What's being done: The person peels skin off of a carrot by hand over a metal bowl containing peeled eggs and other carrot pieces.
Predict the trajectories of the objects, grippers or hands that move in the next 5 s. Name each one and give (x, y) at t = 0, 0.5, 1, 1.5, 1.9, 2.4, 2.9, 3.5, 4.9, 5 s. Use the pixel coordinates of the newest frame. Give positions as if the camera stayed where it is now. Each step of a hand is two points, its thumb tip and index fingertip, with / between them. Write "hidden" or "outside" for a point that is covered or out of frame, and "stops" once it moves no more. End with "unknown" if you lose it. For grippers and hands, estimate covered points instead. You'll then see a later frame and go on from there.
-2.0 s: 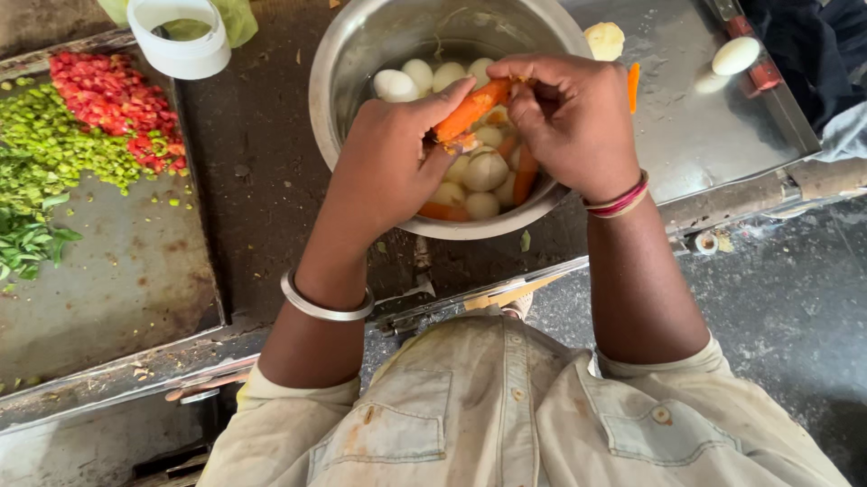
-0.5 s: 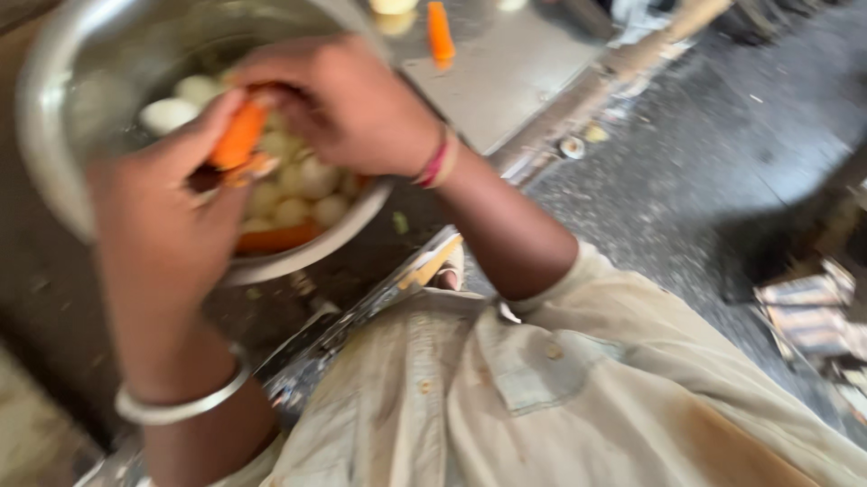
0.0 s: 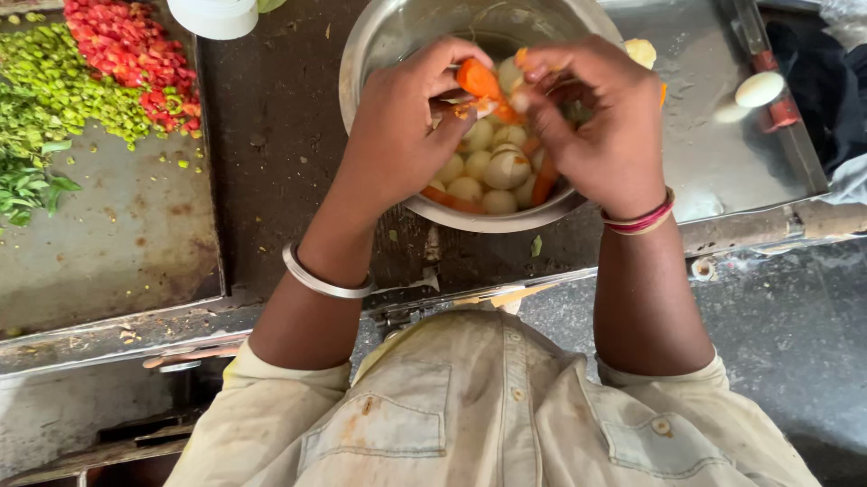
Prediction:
orange carrot with ragged skin: (484, 87) (484, 95) (494, 99) (483, 98) (478, 104) (479, 95) (478, 106) (474, 104) (487, 63) (478, 70)
left hand: (474, 106)/(481, 58) (475, 121)/(486, 83) (488, 123)/(495, 77) (474, 120)/(483, 84) (478, 122)/(490, 86) (487, 113)/(482, 64) (485, 117)/(475, 78) (485, 124)/(474, 82) (442, 82)/(450, 4) (452, 85)/(451, 14)
right hand: (515, 102)/(521, 70) (510, 104)/(504, 83) (516, 86)/(513, 68) (511, 95)/(505, 82) (545, 56)/(537, 50) (493, 108)/(498, 83) (523, 83)/(524, 80) (505, 102)/(504, 91) (534, 74)/(524, 51) (523, 86)/(514, 60)

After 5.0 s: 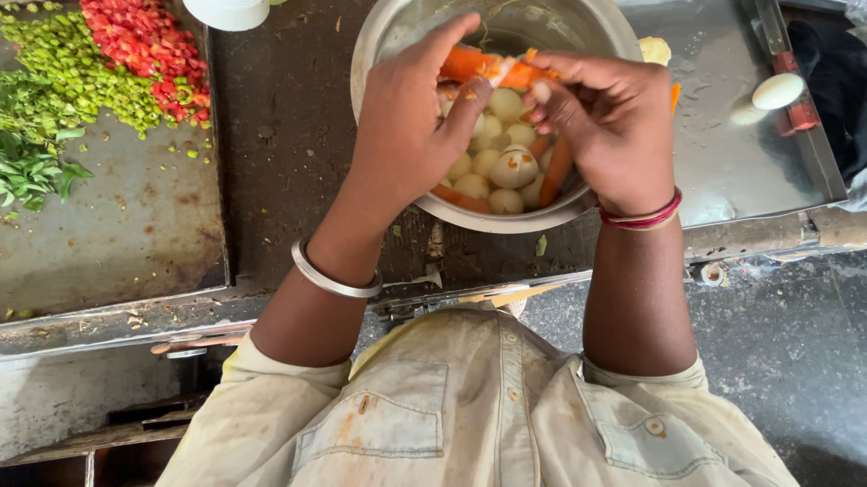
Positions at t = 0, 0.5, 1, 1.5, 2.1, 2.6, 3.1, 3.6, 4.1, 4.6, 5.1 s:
orange carrot with ragged skin: (496, 69) (509, 80) (518, 71) (503, 86) (514, 91) (514, 86) (512, 86) (511, 90) (498, 62) (504, 73) (515, 82)
left hand: (470, 84)/(473, 13) (492, 102)/(493, 65) (492, 115)/(513, 50) (496, 126)/(513, 34) (496, 128)/(523, 27) (503, 128)/(531, 38) (498, 121)/(508, 42) (498, 118)/(508, 42) (487, 83)/(485, 54) (488, 109)/(510, 33) (500, 114)/(526, 41)
right hand: (541, 87)/(533, 61) (540, 87)/(528, 65) (555, 59)/(545, 45) (502, 111)/(512, 33) (524, 86)/(526, 26) (539, 78)/(536, 29) (526, 86)/(523, 38) (530, 87)/(520, 44) (536, 83)/(543, 32) (516, 96)/(537, 38) (536, 84)/(544, 43)

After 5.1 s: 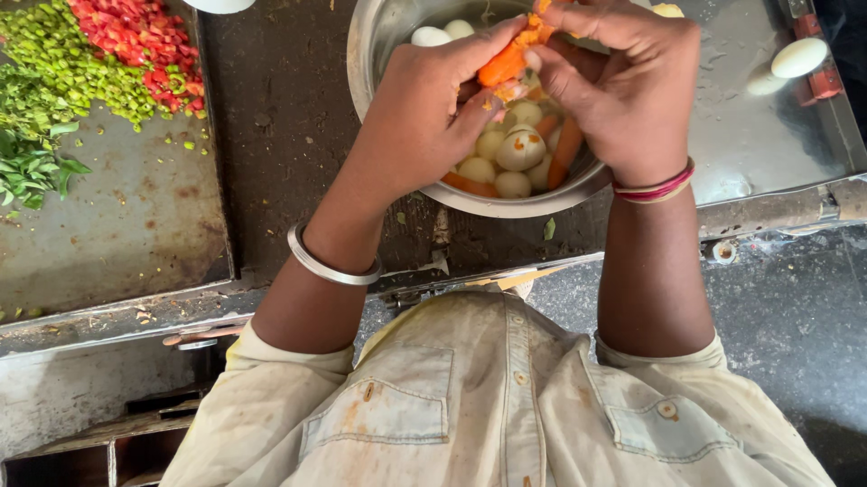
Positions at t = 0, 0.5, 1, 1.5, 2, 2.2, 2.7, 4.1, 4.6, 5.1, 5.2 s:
left hand: (496, 92)/(521, 12) (500, 100)/(531, 21) (494, 91)/(515, 21) (499, 88)/(506, 40) (501, 87)/(503, 62) (505, 92)/(502, 65) (502, 94)/(498, 61) (500, 97)/(493, 61) (498, 103)/(491, 57) (501, 86)/(483, 43) (499, 91)/(489, 41)
right hand: (533, 58)/(540, 13) (553, 28)/(552, 9) (553, 29)/outside (538, 55)/(541, 6) (543, 49)/(532, 14) (546, 47)/(538, 16) (520, 68)/(526, 15) (560, 36)/(537, 10) (534, 43)/(537, 13) (540, 41)/(532, 10) (558, 27)/(534, 6)

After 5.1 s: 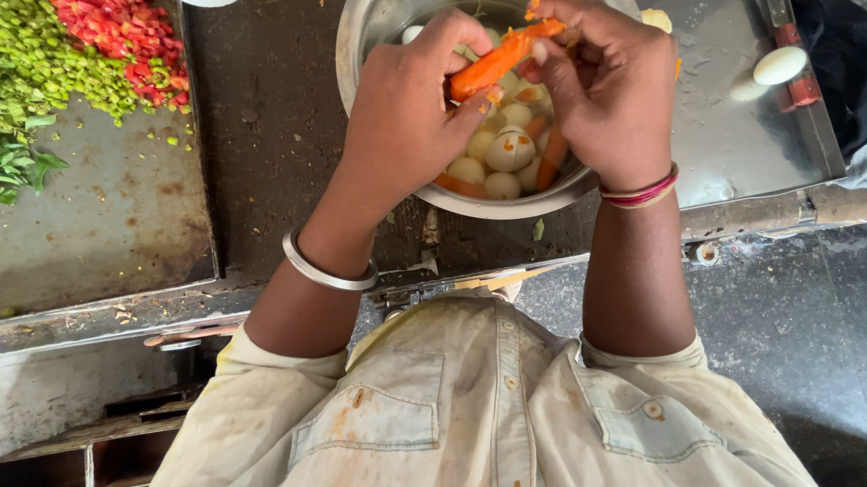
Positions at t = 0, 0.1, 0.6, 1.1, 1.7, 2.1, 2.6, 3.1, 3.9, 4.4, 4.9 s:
orange carrot with ragged skin: (501, 61) (507, 57) (508, 63) (498, 61) (500, 70) (502, 74) (501, 61) (497, 85) (492, 116) (478, 80) (464, 59)
left hand: (497, 90)/(480, 47) (496, 95)/(485, 45) (503, 96)/(491, 63) (488, 86)/(487, 60) (487, 94)/(482, 62) (481, 101)/(481, 61) (458, 80)/(466, 45) (455, 158)/(450, 142) (456, 114)/(455, 110) (479, 120)/(454, 128) (477, 113)/(462, 101)
right hand: (535, 45)/(528, 15) (553, 33)/(530, 12) (560, 30)/(531, 1) (539, 55)/(528, 18) (548, 63)/(517, 37) (553, 56)/(523, 41) (565, 37)/(538, 32) (523, 111)/(505, 85) (510, 128)/(503, 113) (489, 115)/(499, 84) (505, 106)/(485, 46)

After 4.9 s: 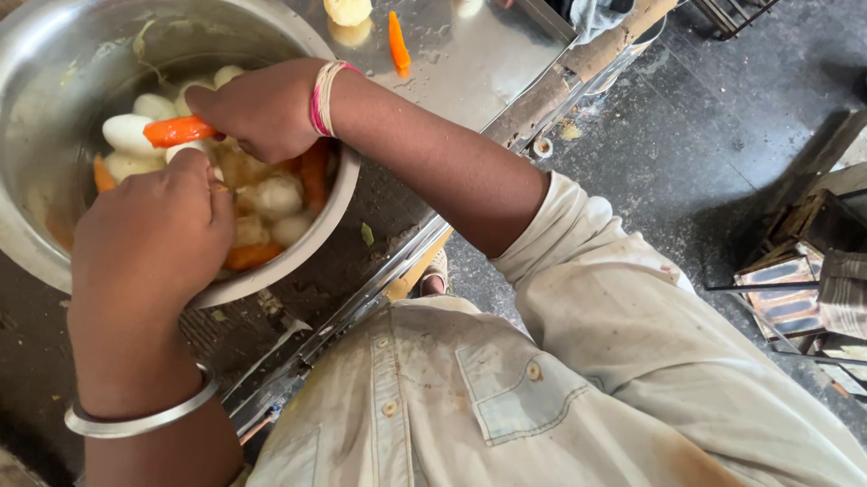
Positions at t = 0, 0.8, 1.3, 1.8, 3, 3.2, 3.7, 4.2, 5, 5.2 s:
orange carrot with ragged skin: (187, 130) (210, 131) outside hidden (441, 30) stops
smooth curved orange carrot: (314, 176) (314, 176) (314, 176) (314, 176) (195, 129) (201, 127) (208, 99) (211, 120) (222, 126) (224, 140)
left hand: (220, 189)/(198, 184) (208, 169)/(189, 165) (204, 184)/(166, 194) (105, 180)/(46, 149) (111, 164)/(92, 138) (121, 174)/(89, 146) (161, 161)/(119, 139) (206, 163)/(178, 129) (220, 162)/(198, 136) (229, 166)/(201, 135)
right hand: (266, 149)/(202, 103) (251, 137)/(257, 126) outside (293, 155)/(232, 151) (191, 137)/(145, 115) (204, 141)/(152, 115) (217, 113)/(174, 86) (246, 109)/(173, 72) (252, 90)/(212, 76) (246, 101)/(217, 80)

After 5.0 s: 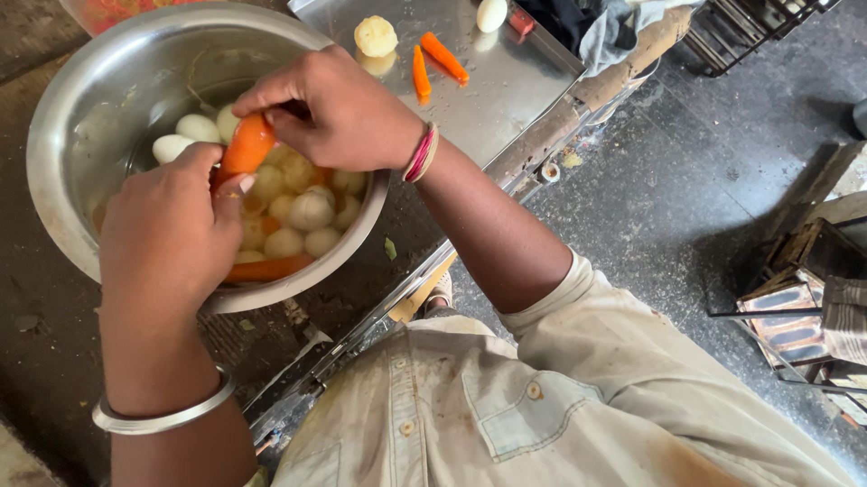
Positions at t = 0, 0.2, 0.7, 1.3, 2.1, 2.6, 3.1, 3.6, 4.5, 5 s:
smooth curved orange carrot: (244, 152) (244, 164) (244, 164) (255, 165) (253, 164) (248, 168) (247, 159) (232, 151) (213, 143) (214, 136)
left hand: (242, 185)/(222, 160) (249, 189)/(225, 159) (251, 191)/(227, 155) (264, 191)/(242, 154) (266, 191)/(236, 152) (261, 193)/(230, 160) (266, 186)/(236, 146) (239, 186)/(210, 153) (225, 167)/(193, 125) (192, 178)/(197, 113)
right hand: (275, 120)/(240, 107) (269, 129)/(244, 110) (278, 130)/(238, 112) (285, 128)/(267, 119) (273, 136)/(267, 120) (282, 150)/(268, 128) (272, 165)/(253, 138) (308, 183)/(306, 174) (256, 139)/(215, 101) (246, 141)/(211, 100)

